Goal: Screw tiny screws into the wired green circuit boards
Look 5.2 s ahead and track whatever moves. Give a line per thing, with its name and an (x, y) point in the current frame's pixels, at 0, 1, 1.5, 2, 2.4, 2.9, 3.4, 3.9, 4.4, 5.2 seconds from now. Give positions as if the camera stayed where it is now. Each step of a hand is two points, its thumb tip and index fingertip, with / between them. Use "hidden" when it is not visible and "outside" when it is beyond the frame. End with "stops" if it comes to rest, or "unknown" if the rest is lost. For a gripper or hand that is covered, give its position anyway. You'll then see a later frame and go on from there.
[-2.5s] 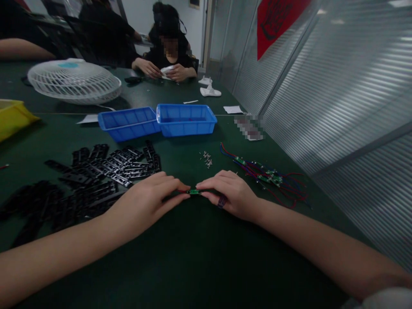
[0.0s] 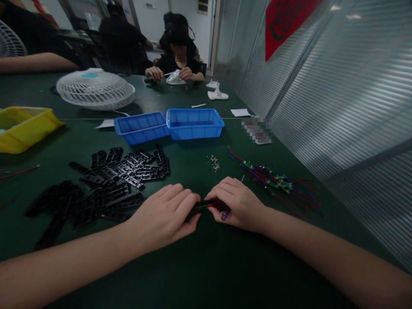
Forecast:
small screwdriver with translucent purple handle: (226, 215) (224, 223) (224, 227) (225, 219) (223, 212) (223, 215) (222, 219) (223, 214) (223, 207) (222, 214)
left hand: (196, 211)/(195, 207) (198, 214)/(193, 217) (199, 217)/(195, 218) (197, 210)/(197, 204) (199, 208)/(195, 206) (197, 208)/(195, 207) (197, 207)/(195, 208) (196, 207)/(195, 203) (196, 207)/(196, 202) (196, 211)/(192, 209)
right hand: (212, 209)/(207, 201) (211, 214)/(205, 204) (210, 218)/(203, 208) (211, 211)/(207, 204) (210, 205)/(206, 197) (210, 206)/(209, 202) (211, 206)/(208, 202) (211, 206)/(207, 199) (211, 204)/(208, 200) (209, 212)/(206, 204)

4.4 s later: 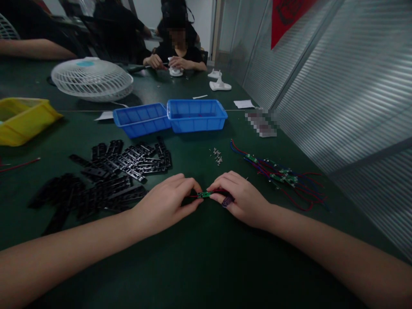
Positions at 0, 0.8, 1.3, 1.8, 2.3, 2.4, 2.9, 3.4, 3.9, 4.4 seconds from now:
black plastic strip: (198, 197) (204, 198) (207, 197) (208, 195) (209, 196) (210, 196) (209, 197) (214, 195) (208, 192) (204, 192)
small screwdriver with translucent purple handle: (227, 201) (226, 207) (225, 212) (227, 206) (224, 207) (225, 208) (225, 206) (227, 202) (231, 202) (228, 208)
left hand: (199, 201)/(199, 196) (199, 204)/(195, 202) (201, 204)/(197, 205) (215, 159)/(212, 154) (214, 156)/(211, 154) (213, 155)/(211, 153) (215, 155)/(213, 154) (219, 160)/(217, 157) (199, 191)/(199, 190) (203, 198)/(204, 195)

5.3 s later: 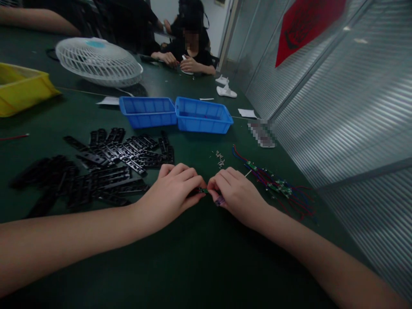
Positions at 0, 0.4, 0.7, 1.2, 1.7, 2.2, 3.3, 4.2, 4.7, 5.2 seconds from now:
black plastic strip: (199, 191) (197, 191) (197, 191) (203, 192) (206, 194) stops
small screwdriver with translucent purple handle: (220, 201) (219, 201) (221, 212) (232, 202) (247, 159) (244, 160) (232, 188) (233, 170) (236, 170) (230, 174)
right hand: (213, 190)/(213, 189) (212, 190)/(213, 190) (215, 199)/(211, 196) (218, 196)/(219, 196) (243, 142)/(241, 162) (242, 144)/(241, 165) (232, 179)/(227, 167) (250, 164)/(239, 158) (241, 158)/(248, 165) (228, 162)/(226, 157)

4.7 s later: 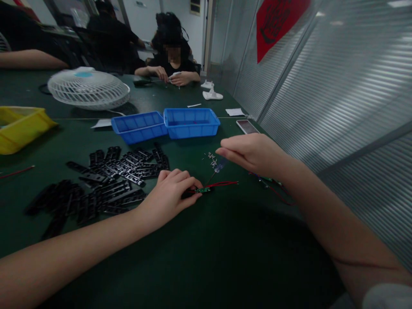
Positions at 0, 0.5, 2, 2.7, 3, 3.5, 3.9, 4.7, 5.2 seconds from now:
small screwdriver with translucent purple handle: (220, 167) (214, 171) (209, 168) (219, 167) (220, 170) (217, 166) (211, 163) (221, 167) (219, 173)
right hand: (221, 155)/(231, 160) (210, 160)/(209, 156) (211, 167)/(208, 155) (228, 156)/(230, 157) (220, 156)/(235, 166) (222, 156)/(209, 153) (222, 157)/(218, 151) (220, 155)/(227, 160) (215, 171)/(232, 165)

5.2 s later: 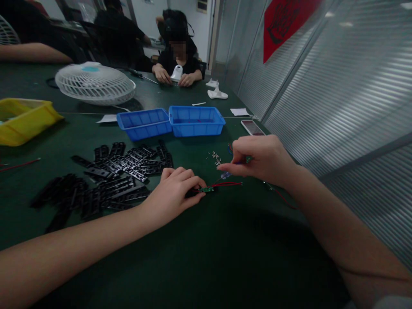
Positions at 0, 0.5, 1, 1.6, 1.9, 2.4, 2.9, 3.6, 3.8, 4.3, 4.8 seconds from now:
small screwdriver with translucent purple handle: (226, 173) (227, 171) (231, 170) (220, 165) (212, 164) (221, 167) (221, 165) (220, 161) (225, 162) (223, 164) (218, 162)
right hand: (223, 170)/(240, 165) (229, 166)/(222, 157) (217, 172)/(227, 169) (222, 162)/(221, 156) (225, 159)/(208, 151) (225, 160)/(231, 161) (227, 156)/(216, 158) (232, 151)/(229, 149) (228, 151)/(232, 155) (228, 155)/(216, 155) (231, 156)/(221, 150)

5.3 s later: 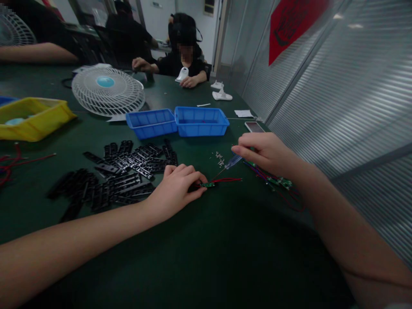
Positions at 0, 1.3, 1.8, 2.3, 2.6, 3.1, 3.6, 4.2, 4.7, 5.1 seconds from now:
small screwdriver with translucent purple handle: (232, 162) (225, 164) (223, 162) (231, 167) (229, 164) (222, 162) (226, 163) (230, 162) (227, 165) (224, 162)
right hand: (234, 153)/(247, 161) (226, 162)/(225, 155) (232, 153)/(218, 147) (228, 152)/(245, 165) (232, 151)/(230, 159) (229, 159)/(225, 151) (231, 153)/(238, 153) (232, 152)/(229, 152) (229, 156)/(218, 154) (229, 157)/(228, 151)

